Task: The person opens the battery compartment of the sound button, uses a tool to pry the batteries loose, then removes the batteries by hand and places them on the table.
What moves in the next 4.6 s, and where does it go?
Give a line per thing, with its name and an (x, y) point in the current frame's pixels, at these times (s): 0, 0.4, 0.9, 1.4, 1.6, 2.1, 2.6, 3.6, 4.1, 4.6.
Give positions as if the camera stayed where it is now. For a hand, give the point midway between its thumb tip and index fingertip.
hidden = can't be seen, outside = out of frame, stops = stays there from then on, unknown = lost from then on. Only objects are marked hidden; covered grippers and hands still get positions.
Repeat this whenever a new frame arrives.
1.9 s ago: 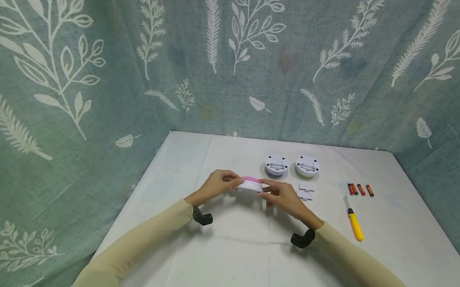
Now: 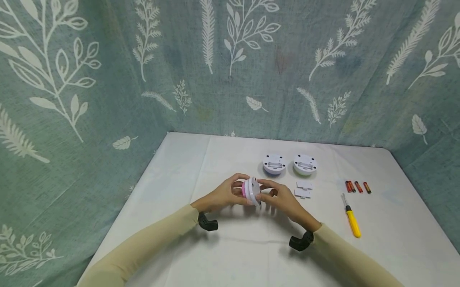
right hand: (248, 188) (248, 190) (250, 189) (250, 190) (250, 191) (246, 193) (242, 196) (245, 199) (247, 194) (249, 197)

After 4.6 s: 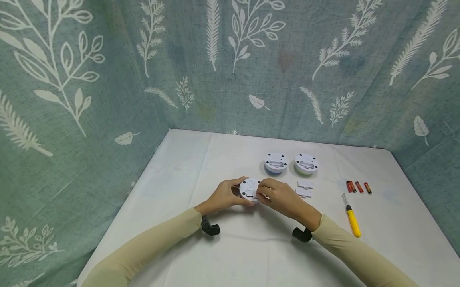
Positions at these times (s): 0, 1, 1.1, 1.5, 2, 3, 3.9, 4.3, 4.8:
white battery cover: (252, 193) (251, 195) (251, 194) (266, 191) (285, 185) stops
right hand: (250, 195) (247, 199) (247, 199) (257, 192) (279, 187) (277, 186) (288, 188) (304, 192) (323, 202)

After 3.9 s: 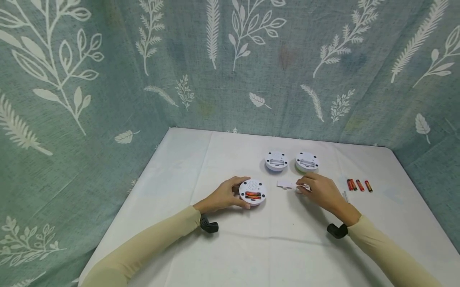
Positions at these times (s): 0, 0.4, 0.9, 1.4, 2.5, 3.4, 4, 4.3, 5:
yellow-handled screwdriver: (345, 197) (345, 197) (345, 197) (345, 197) (348, 211) (340, 199) (321, 194) (306, 190) (282, 190)
right hand: (288, 187) (305, 191) (324, 200) (334, 210) (344, 214) (337, 206) (318, 197) (307, 197) (283, 196)

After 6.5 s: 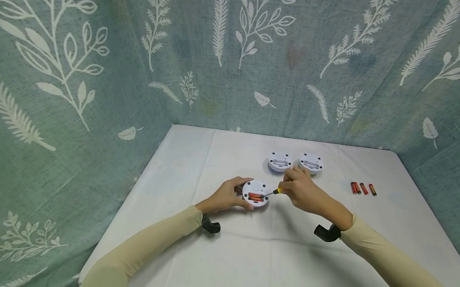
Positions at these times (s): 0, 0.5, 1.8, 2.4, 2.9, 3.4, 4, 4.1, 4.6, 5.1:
yellow-handled screwdriver: (280, 191) (284, 192) (290, 195) (286, 196) (281, 195) (276, 194) (284, 197) (284, 198) (281, 195) (275, 195)
right hand: (271, 191) (274, 192) (280, 196) (276, 196) (272, 194) (269, 195) (275, 196) (275, 197) (272, 194) (271, 196)

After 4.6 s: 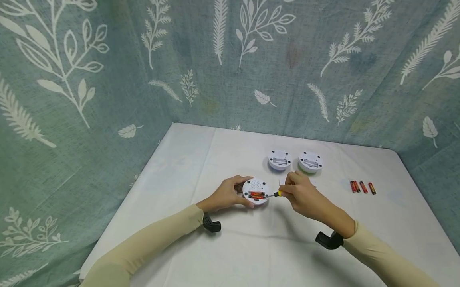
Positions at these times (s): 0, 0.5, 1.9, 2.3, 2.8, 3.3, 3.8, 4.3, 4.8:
yellow-handled screwdriver: (280, 194) (273, 193) (287, 198) (287, 199) (291, 201) (318, 200) (340, 202) (350, 208) (351, 212)
right hand: (271, 192) (271, 194) (277, 197) (277, 198) (282, 202) (307, 200) (330, 203) (341, 208) (343, 212)

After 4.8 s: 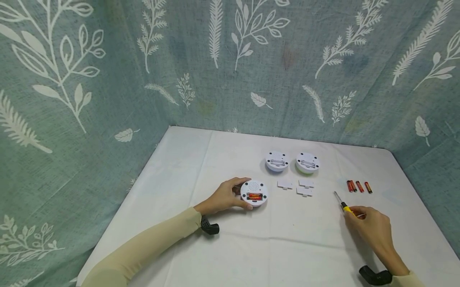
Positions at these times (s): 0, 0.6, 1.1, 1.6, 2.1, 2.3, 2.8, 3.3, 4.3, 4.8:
red battery: (255, 195) (255, 195) (255, 195) (255, 195) (256, 195) (255, 195) (256, 195) (261, 193) (318, 185) (342, 183)
right hand: (340, 211) (336, 210) (318, 196) (281, 193) (257, 194) (253, 196) (252, 197) (257, 194) (313, 188) (338, 188)

